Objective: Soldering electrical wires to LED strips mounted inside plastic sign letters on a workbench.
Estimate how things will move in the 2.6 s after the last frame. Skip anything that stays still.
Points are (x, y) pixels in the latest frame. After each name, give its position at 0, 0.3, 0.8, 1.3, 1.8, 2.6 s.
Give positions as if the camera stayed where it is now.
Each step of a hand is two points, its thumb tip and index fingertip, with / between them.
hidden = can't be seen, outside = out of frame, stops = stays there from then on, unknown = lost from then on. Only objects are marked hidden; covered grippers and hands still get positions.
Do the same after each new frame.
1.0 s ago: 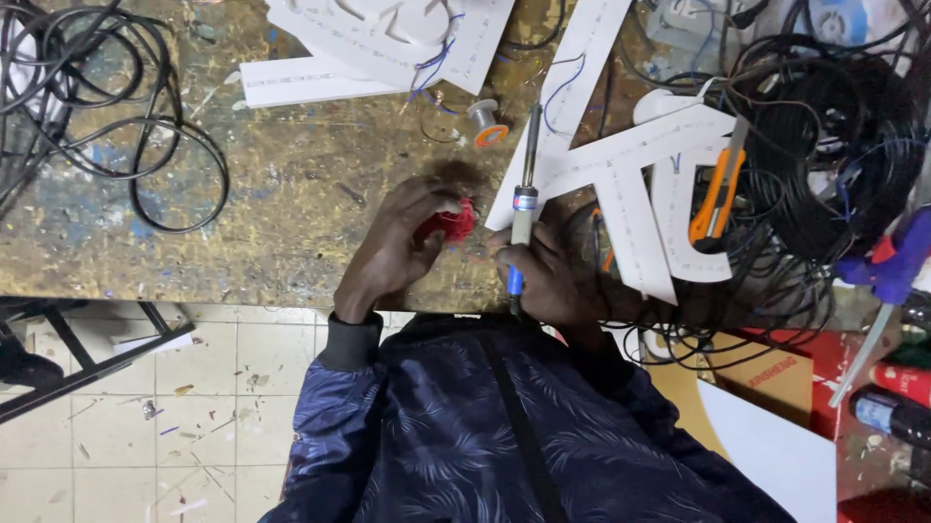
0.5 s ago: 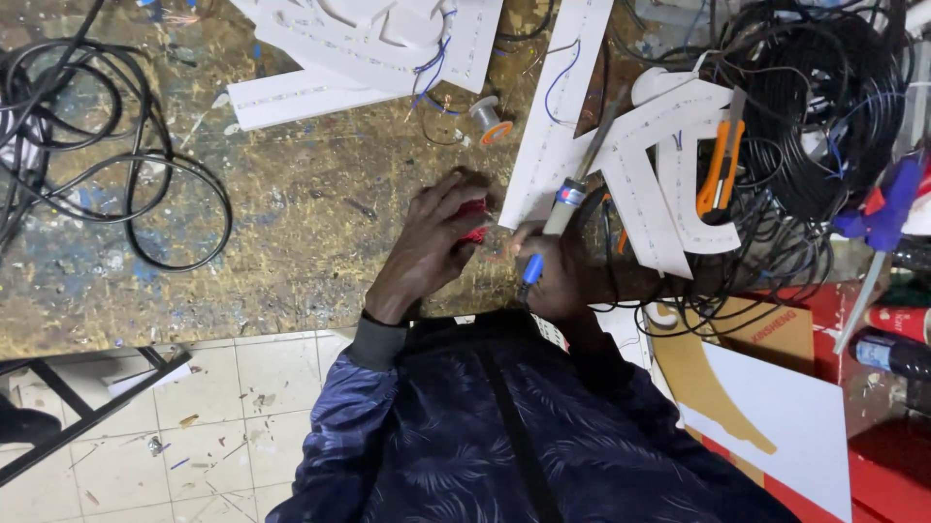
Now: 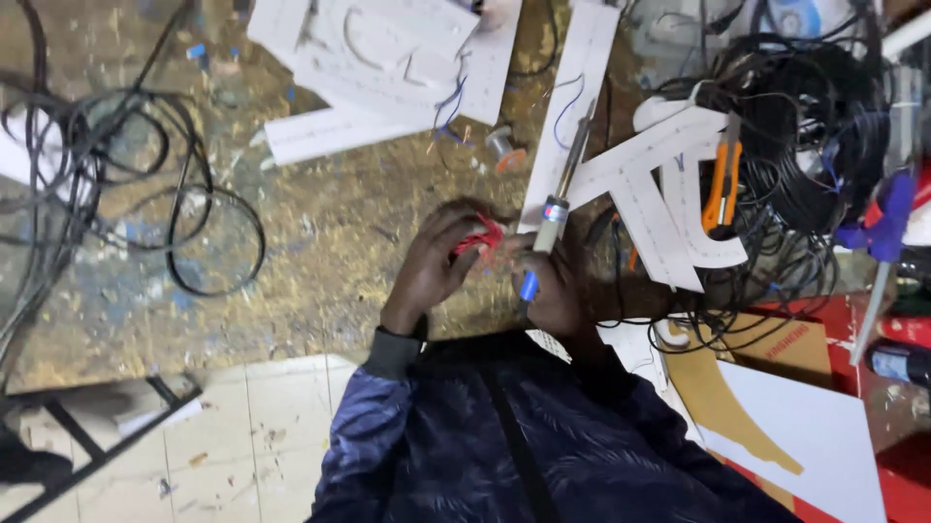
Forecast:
soldering iron with blue and grey handle: (554, 212) (552, 204) (522, 192) (518, 190) (582, 166) (724, 146)
bundle of red wire: (479, 235) (475, 233) (476, 239) (473, 234) (459, 217) (481, 210)
left hand: (491, 246)/(492, 228) (478, 238)/(478, 223) (485, 243)/(483, 231) (478, 246)/(483, 238) (452, 222)/(458, 215) (668, 217)/(662, 201)
right hand: (512, 262)/(517, 270) (487, 239)/(495, 243) (485, 252)/(496, 260) (479, 247)/(482, 251) (528, 228)/(533, 230) (647, 218)/(667, 209)

